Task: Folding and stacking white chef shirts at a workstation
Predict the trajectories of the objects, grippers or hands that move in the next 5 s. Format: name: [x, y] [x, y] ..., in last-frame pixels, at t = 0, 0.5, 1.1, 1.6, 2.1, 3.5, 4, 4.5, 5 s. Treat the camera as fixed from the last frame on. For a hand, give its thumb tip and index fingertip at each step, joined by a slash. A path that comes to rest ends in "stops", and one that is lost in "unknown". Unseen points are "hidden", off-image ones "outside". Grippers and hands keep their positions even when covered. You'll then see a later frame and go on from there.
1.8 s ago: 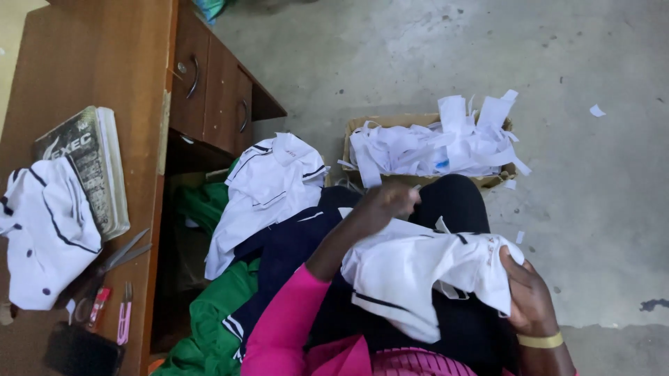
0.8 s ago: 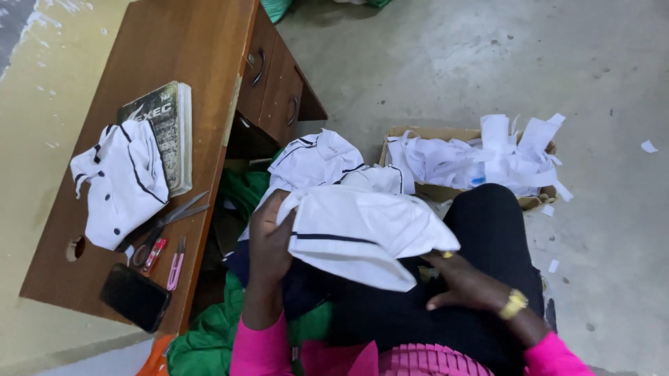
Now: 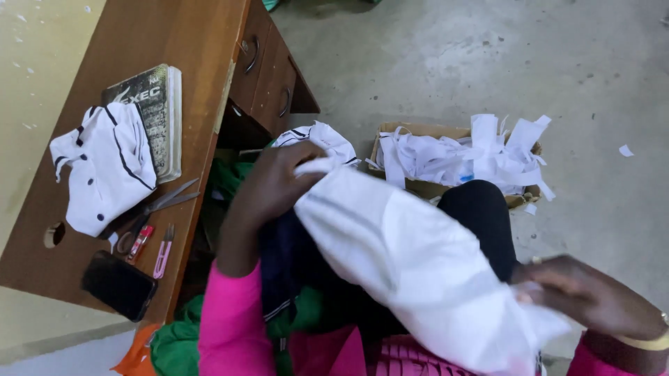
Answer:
white and navy sailor-style garment: [402, 272] [399, 233] [392, 232] [388, 233] [390, 239] [414, 222] [405, 241] [411, 250] [413, 250]
left hand: [318, 179]/[322, 166] [406, 266]/[410, 262] [360, 233]/[330, 211] [363, 265]/[362, 240] [363, 269]/[359, 275] [363, 246]/[367, 227] [340, 321]/[336, 318] [373, 221]/[376, 218] [335, 172]/[335, 176]
right hand: [526, 297]/[524, 305] [515, 246]/[510, 231] [409, 233]/[424, 235] [413, 231]/[423, 225] [415, 231]/[417, 226] [426, 244]/[419, 233] [403, 329]/[391, 304] [391, 295]/[384, 286] [424, 268]/[423, 261]

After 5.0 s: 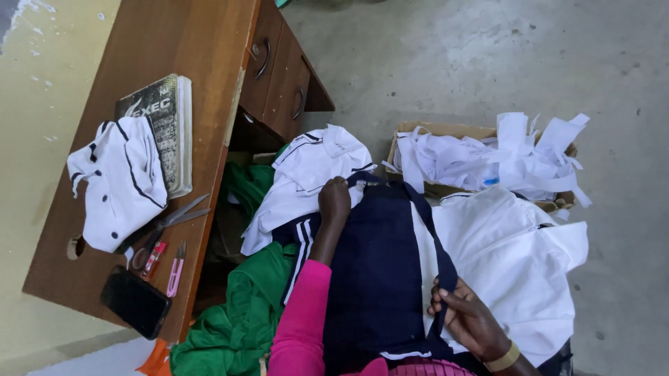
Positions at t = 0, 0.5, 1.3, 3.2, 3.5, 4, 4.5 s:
white and navy sailor-style garment: [429, 269] [428, 271] [422, 272] [427, 264] [429, 252] [426, 254] [437, 275]
left hand: [345, 184]/[345, 188] [407, 330]/[425, 325] [387, 320]/[406, 294] [281, 295]/[283, 288] [290, 254]/[293, 250] [269, 269]/[271, 283] [296, 299]/[291, 281]
right hand: [440, 292]/[439, 284] [446, 283]/[455, 250] [402, 330]/[392, 327] [648, 249]/[590, 247] [564, 257]/[553, 271] [571, 281]/[584, 287] [575, 328]/[584, 330]

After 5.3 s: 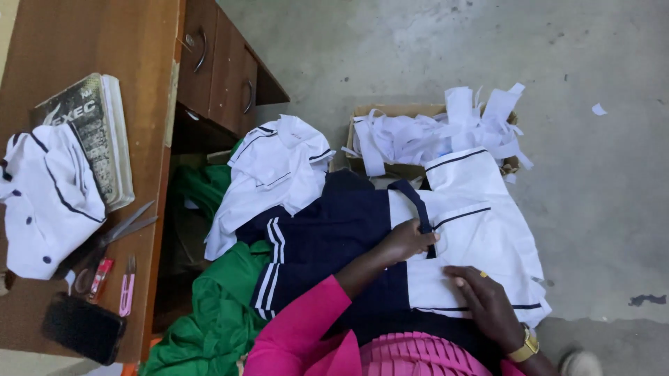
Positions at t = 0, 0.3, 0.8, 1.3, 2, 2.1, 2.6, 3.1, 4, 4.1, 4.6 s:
white and navy sailor-style garment: [402, 245] [405, 243] [401, 248] [399, 242] [396, 242] [395, 246] [393, 247] [405, 271] [397, 272] stops
left hand: [440, 235]/[430, 232] [459, 248]/[454, 233] [417, 236]/[415, 232] [461, 290]/[482, 280] [415, 246]/[430, 236] [361, 208]/[378, 193] [306, 210]/[301, 206] [296, 283]/[303, 272] [439, 293]/[446, 265] [459, 313]/[473, 271] [452, 247]/[450, 222]
right hand: [458, 280]/[445, 271] [517, 251]/[467, 264] [494, 282]/[514, 282] [497, 286]/[535, 266] [475, 266]/[478, 237] [477, 240]/[483, 214] [470, 160]/[483, 164] [534, 273]/[522, 272] [513, 299]/[497, 275] [513, 280]/[500, 272] [508, 248]/[527, 229]

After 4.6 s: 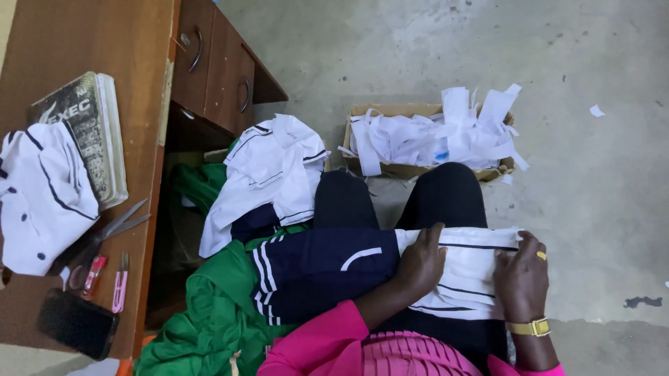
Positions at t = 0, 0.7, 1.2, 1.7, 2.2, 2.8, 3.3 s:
white and navy sailor-style garment: [389, 274] [384, 268] [390, 267] [402, 264] [397, 262] [412, 267] [413, 267]
left hand: [446, 251]/[444, 227] [442, 238]/[440, 213] [386, 253]/[376, 227] [319, 340]/[315, 322] [318, 292]/[311, 275] [354, 254]/[346, 228] [320, 249]/[323, 232]
right hand: [501, 253]/[521, 234] [493, 212]/[504, 207] [445, 236]/[450, 215] [334, 262]/[335, 230] [315, 279]/[316, 244] [345, 339]/[359, 329] [357, 268]/[363, 233]

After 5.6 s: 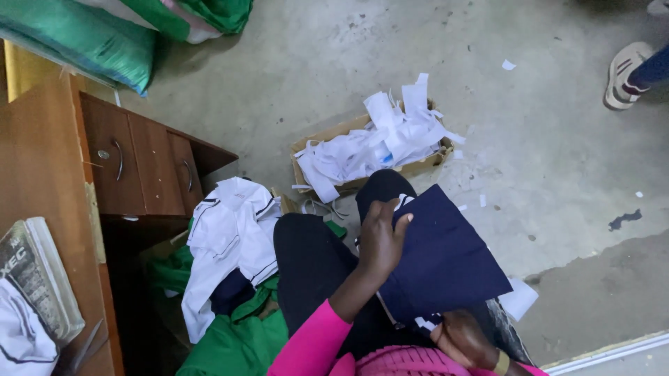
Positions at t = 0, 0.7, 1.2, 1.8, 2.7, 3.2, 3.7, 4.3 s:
white and navy sailor-style garment: [439, 256] [433, 255] [434, 251] [312, 279] [300, 290] [312, 291] [305, 292] [304, 295]
left hand: [407, 213]/[398, 199] [461, 235]/[433, 197] [475, 290]/[468, 250] [274, 296]/[279, 275] [240, 260]/[247, 276] [253, 289]/[249, 276] [233, 270]/[245, 262] [272, 239]/[268, 232]
right hand: [438, 303]/[425, 297] [433, 300]/[423, 330] [494, 274]/[483, 266] [306, 340]/[286, 310] [303, 228]/[305, 228] [313, 223]/[312, 226] [299, 224]/[297, 234] [302, 219]/[299, 223]

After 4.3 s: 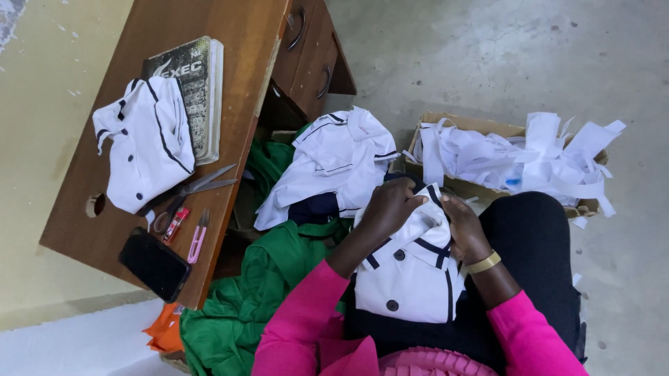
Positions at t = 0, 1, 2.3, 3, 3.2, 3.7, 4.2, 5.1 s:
white and navy sailor-style garment: [406, 261] [412, 263] [407, 263] [410, 266] [412, 261] [403, 239] [97, 114] [135, 132]
left hand: [421, 196]/[415, 186] [437, 267]/[436, 259] [372, 227]/[366, 218] [397, 219]/[381, 200] [355, 235]/[344, 228] [370, 266]/[370, 255] [96, 180]/[85, 152] [330, 186]/[323, 174]
right hand: [444, 193]/[434, 194] [439, 207]/[422, 196] [402, 200]/[398, 204] [409, 199]/[409, 197] [467, 207]/[463, 203] [412, 254]/[413, 224] [375, 244]/[366, 222] [411, 249]/[406, 245]

